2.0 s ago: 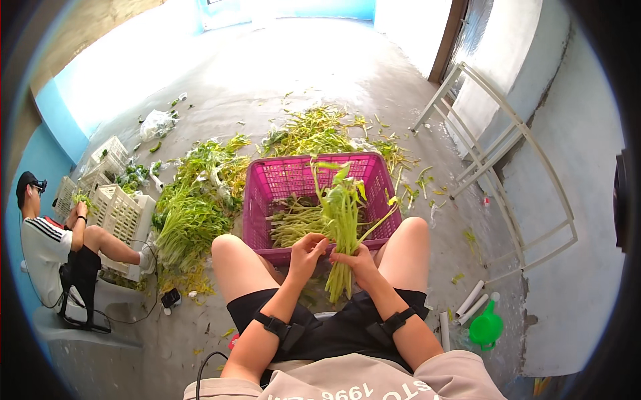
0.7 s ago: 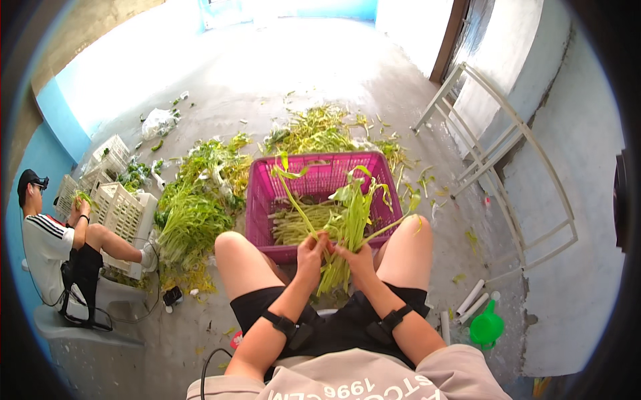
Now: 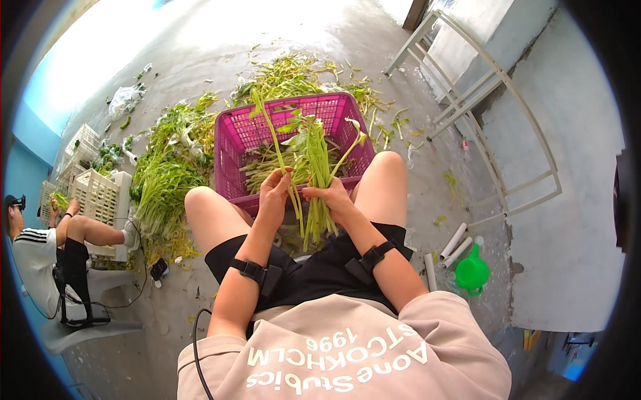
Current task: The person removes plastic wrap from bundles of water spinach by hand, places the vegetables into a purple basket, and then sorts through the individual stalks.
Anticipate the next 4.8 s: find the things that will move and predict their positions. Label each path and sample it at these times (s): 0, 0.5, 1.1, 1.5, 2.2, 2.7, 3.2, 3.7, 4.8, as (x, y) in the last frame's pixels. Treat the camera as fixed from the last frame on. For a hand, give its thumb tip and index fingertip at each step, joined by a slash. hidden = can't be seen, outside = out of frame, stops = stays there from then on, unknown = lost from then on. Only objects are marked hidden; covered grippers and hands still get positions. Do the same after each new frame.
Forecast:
bunch of water spinach: (319, 175) (320, 168) (337, 166) (336, 164) (316, 175) (315, 173) (319, 172) (319, 178) (333, 168)
single water spinach stalk: (282, 168) (269, 163) (289, 159) hidden hidden hidden hidden hidden hidden
left hand: (286, 174)/(291, 169) (276, 172)/(280, 169) (292, 180)/(295, 175) (309, 191)/(309, 186) (289, 168)/(290, 168) (291, 169)/(286, 171) (295, 175)/(293, 177) (292, 175)/(294, 173) (298, 195)/(296, 192)
right hand: (304, 192)/(306, 184) (304, 189)/(305, 179) (319, 175)/(320, 170) (321, 172)/(326, 167) (307, 193)/(307, 186) (306, 192)/(308, 185) (307, 186)/(308, 181) (305, 188)/(308, 182) (319, 185)/(323, 180)

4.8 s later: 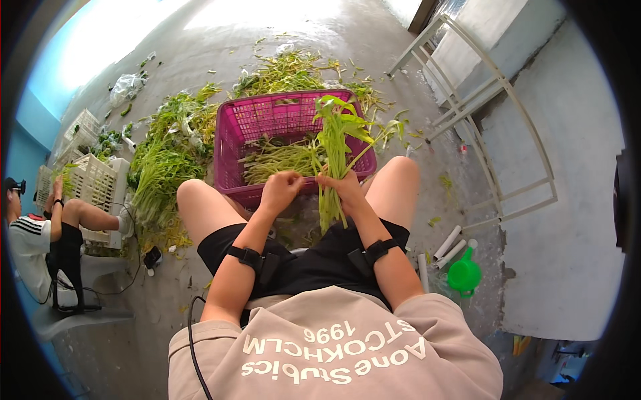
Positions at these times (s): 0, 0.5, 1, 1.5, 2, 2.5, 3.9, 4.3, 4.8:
bunch of water spinach: (334, 162) (321, 170) (323, 167) (318, 167) (317, 169) (322, 169) (316, 172) (305, 173) (317, 168)
left hand: (297, 187)/(296, 184) (286, 164)/(288, 159) (280, 159)/(276, 149) (288, 164)/(284, 155) (252, 152)/(256, 152) (277, 160)/(280, 157) (278, 157)/(283, 160) (271, 156)/(274, 157) (253, 157)/(254, 160)
right hand: (319, 177)/(323, 173) (311, 184)/(313, 179) (310, 181)/(313, 176) (306, 186)/(310, 180) (306, 185)/(310, 179) (308, 183)/(311, 179) (304, 188)/(307, 184) (296, 193)/(298, 186) (304, 180)/(308, 175)

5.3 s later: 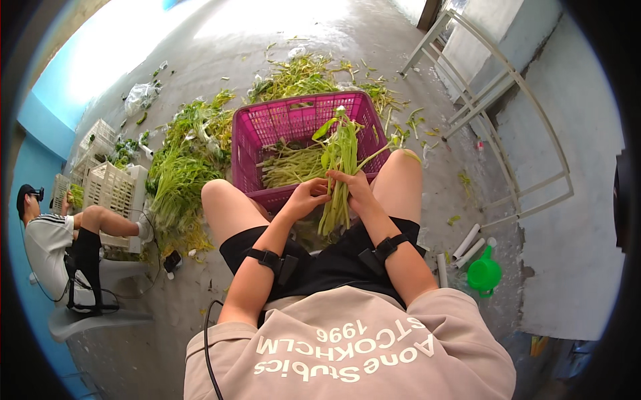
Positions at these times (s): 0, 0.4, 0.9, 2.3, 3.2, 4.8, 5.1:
small handful of water spinach stalks: hidden (290, 172) (274, 166) (298, 167) (292, 169) (304, 171) (271, 175)
left hand: (329, 198)/(329, 183) (304, 169)/(305, 167) (276, 156)/(282, 159) (315, 169)/(317, 170) (303, 163)/(307, 166) (319, 173)/(317, 175) (269, 152)/(275, 160)
right hand: (332, 171)/(333, 169) (325, 179)/(330, 176) (329, 178)/(329, 174) (322, 184)/(321, 178) (338, 170)/(342, 166) (334, 174)/(337, 171) (321, 186)/(325, 183)

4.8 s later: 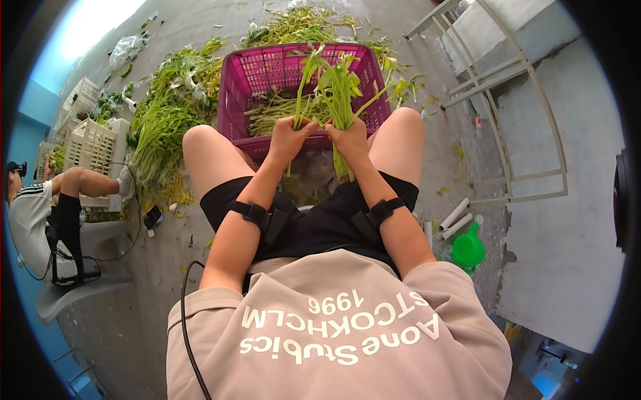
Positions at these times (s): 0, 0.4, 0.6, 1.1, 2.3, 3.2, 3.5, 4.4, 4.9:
bunch of water spinach: (342, 112) (326, 122) (333, 118) (326, 120) (353, 115) (321, 125) (325, 125) (325, 124) (328, 121)
small handful of water spinach stalks: (296, 120) (259, 122) (272, 118) (284, 120) (283, 117) (264, 113) (266, 113) (274, 113) (278, 112)
left hand: (313, 122)/(311, 125) (260, 97)/(265, 106) (280, 101)/(282, 109) (301, 112)/(299, 119) (304, 116)/(304, 118) (290, 110)/(286, 105) (290, 112)/(291, 112) (290, 119)/(291, 116) (294, 118)/(289, 118)
right hand: (329, 125)/(332, 122) (314, 137)/(318, 134) (318, 131)/(323, 129) (313, 135)/(317, 131) (335, 117)/(340, 116) (307, 148)/(312, 137) (310, 143)/(315, 132) (314, 146)/(320, 131) (318, 141)/(323, 127)

